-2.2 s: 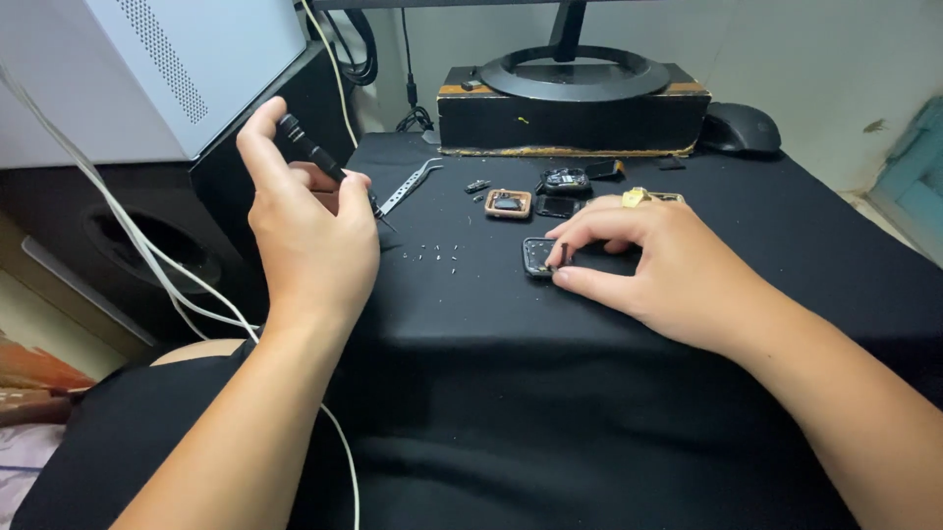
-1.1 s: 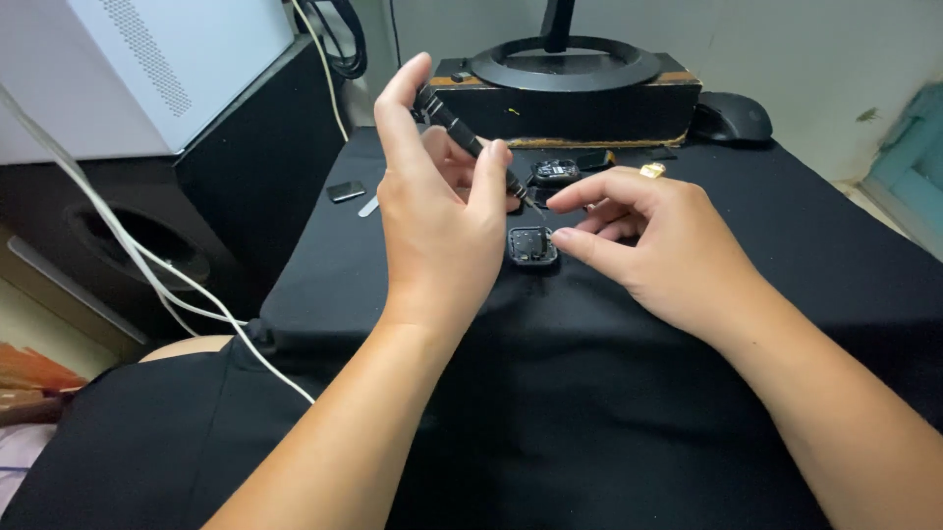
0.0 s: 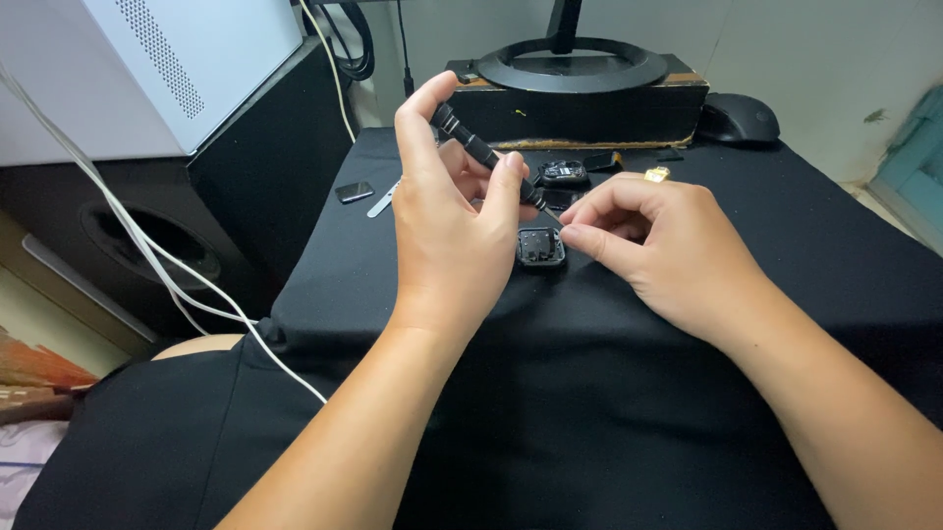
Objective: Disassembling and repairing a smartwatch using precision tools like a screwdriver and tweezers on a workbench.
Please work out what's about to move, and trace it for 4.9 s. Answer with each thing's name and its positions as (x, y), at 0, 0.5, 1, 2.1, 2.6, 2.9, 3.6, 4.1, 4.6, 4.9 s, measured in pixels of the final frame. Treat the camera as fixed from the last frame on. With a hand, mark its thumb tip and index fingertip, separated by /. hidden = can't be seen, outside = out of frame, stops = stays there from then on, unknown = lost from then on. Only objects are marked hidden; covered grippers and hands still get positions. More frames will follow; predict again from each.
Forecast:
left hand: (508, 161)/(455, 82) (518, 165)/(465, 86) (514, 162)/(459, 81) (519, 164)/(465, 86) (522, 168)/(475, 86) (523, 165)/(473, 83) (500, 154)/(443, 81) (499, 160)/(455, 77) (508, 166)/(471, 78) (511, 168)/(477, 81)
right hand: (565, 237)/(572, 241) (567, 230)/(573, 238) (566, 238)/(573, 244) (566, 234)/(572, 242) (565, 237)/(571, 246) (552, 252)/(564, 221) (554, 274)/(551, 212) (564, 273)/(557, 209) stops

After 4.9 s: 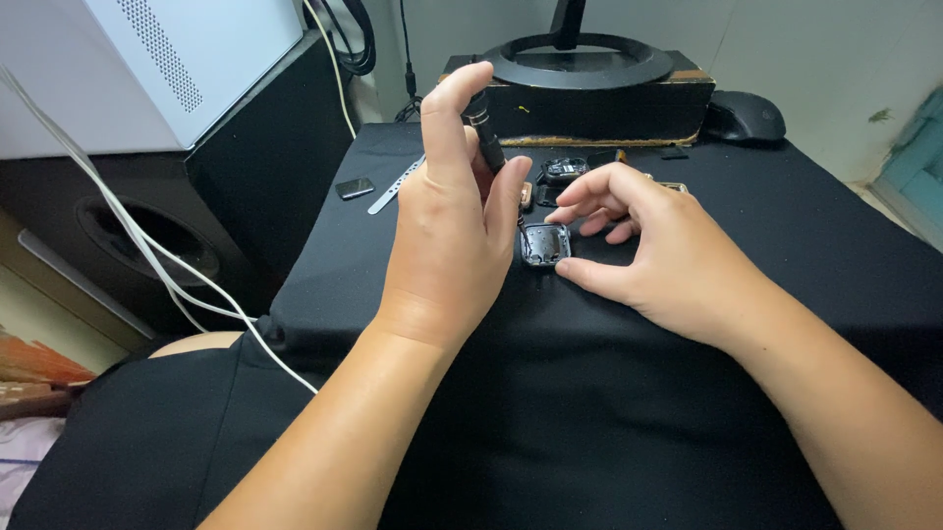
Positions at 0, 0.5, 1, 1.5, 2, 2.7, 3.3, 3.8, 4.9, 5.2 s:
black precision screwdriver: (497, 162) (499, 162) (505, 162) (518, 161) (513, 158) (518, 159) stops
left hand: (514, 164)/(481, 75) (516, 169)/(486, 79) (522, 169)/(496, 77) (529, 169)/(523, 70) (515, 171)/(514, 66) (524, 189)/(523, 68) (531, 190)/(534, 73) (543, 192)/(536, 75) (531, 188)/(535, 73) (537, 186)/(533, 74)
right hand: (567, 270)/(560, 210) (563, 271)/(558, 214) (563, 270)/(557, 215) (560, 270)/(550, 224) stops

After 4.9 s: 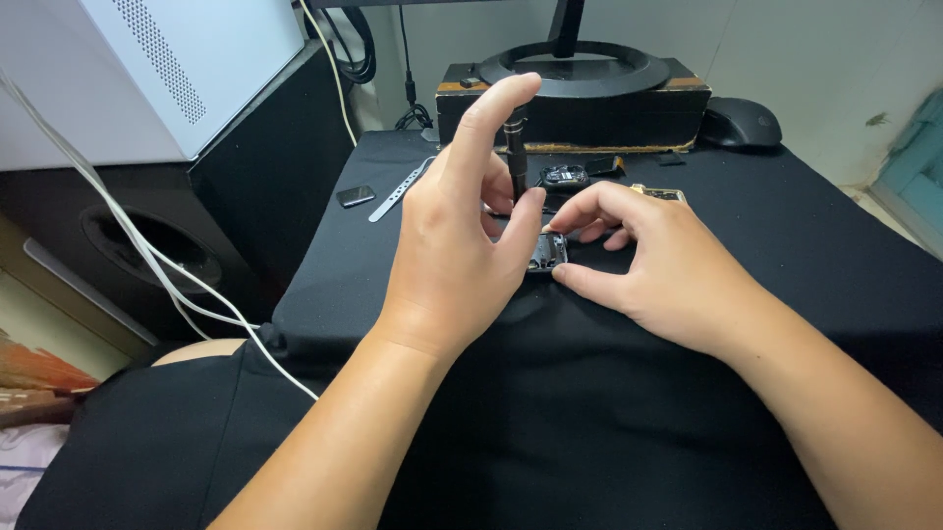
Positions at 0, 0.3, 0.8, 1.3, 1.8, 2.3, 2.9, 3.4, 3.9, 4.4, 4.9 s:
right hand: (557, 276)/(552, 236) (560, 277)/(551, 236) (556, 275)/(545, 261) (556, 275)/(548, 266) stops

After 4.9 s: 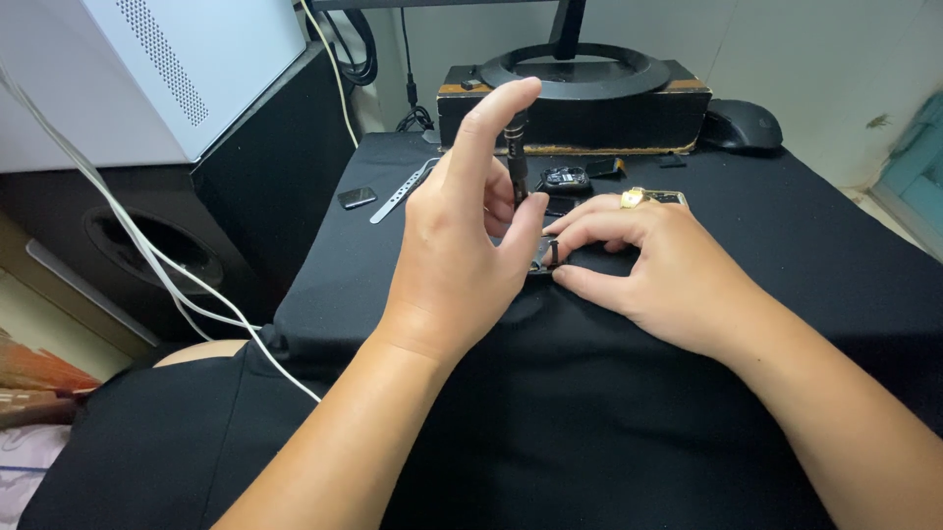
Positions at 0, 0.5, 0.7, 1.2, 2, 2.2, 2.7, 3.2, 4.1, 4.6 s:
left hand: (532, 204)/(531, 91) (531, 205)/(529, 91) (526, 202)/(526, 90) (519, 203)/(522, 88) (519, 202)/(521, 89) (530, 204)/(527, 89) (508, 205)/(519, 86) (531, 203)/(534, 90) (535, 201)/(534, 90) (522, 190)/(491, 66)

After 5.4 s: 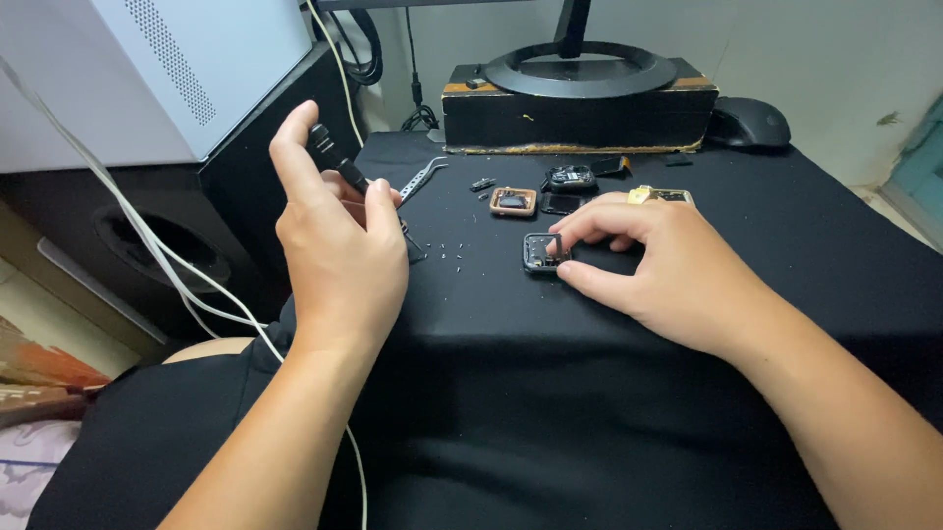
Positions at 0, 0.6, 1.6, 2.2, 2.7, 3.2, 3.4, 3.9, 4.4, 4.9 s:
black precision screwdriver: (362, 185) (373, 171) (523, 173) (527, 176) (522, 175) (523, 176) (524, 176) (459, 171) (483, 175) (494, 178)
left hand: (374, 193)/(314, 112) (390, 169)/(322, 99) (539, 175)/(486, 81) (545, 180)/(499, 78) (537, 175)/(485, 80) (541, 178)/(490, 82) (537, 176)/(487, 80) (473, 172)/(404, 88) (499, 184)/(447, 89) (509, 191)/(471, 93)
right hand: (564, 271)/(553, 262) (578, 239)/(561, 226) (576, 246)/(580, 249) (572, 251)/(577, 249) (575, 248)/(580, 248) (575, 248)/(583, 249) (565, 256)/(574, 229) (558, 275)/(543, 253) (556, 278)/(550, 274) (558, 278)/(549, 272)

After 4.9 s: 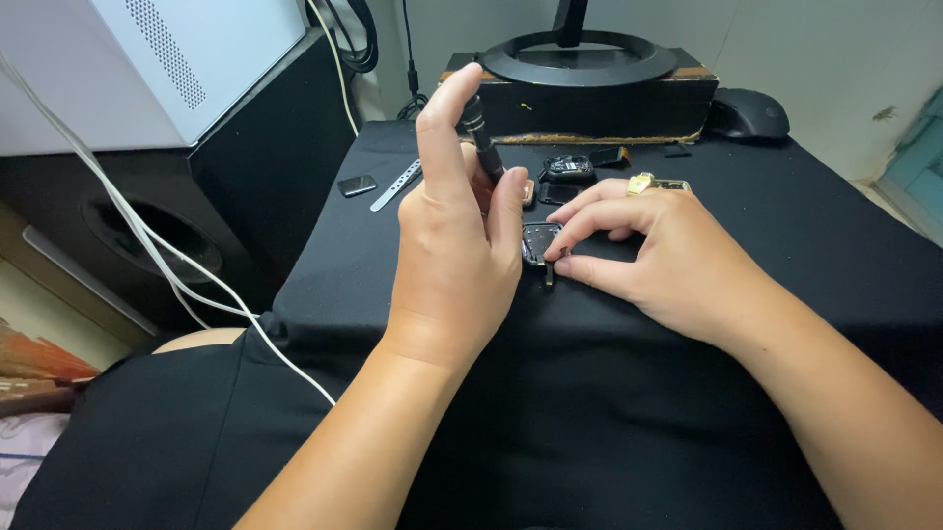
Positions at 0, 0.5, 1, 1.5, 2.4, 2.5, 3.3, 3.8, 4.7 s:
black precision screwdriver: (492, 165) (497, 165) (503, 165) (492, 163) (498, 165) (503, 167) (525, 161) (530, 154) (532, 156)
left hand: (508, 178)/(469, 76) (516, 177)/(481, 77) (521, 179)/(493, 80) (508, 173)/(475, 78) (515, 178)/(485, 81) (518, 180)/(496, 81) (542, 157)/(541, 84) (534, 146)/(551, 71) (537, 152)/(554, 82)

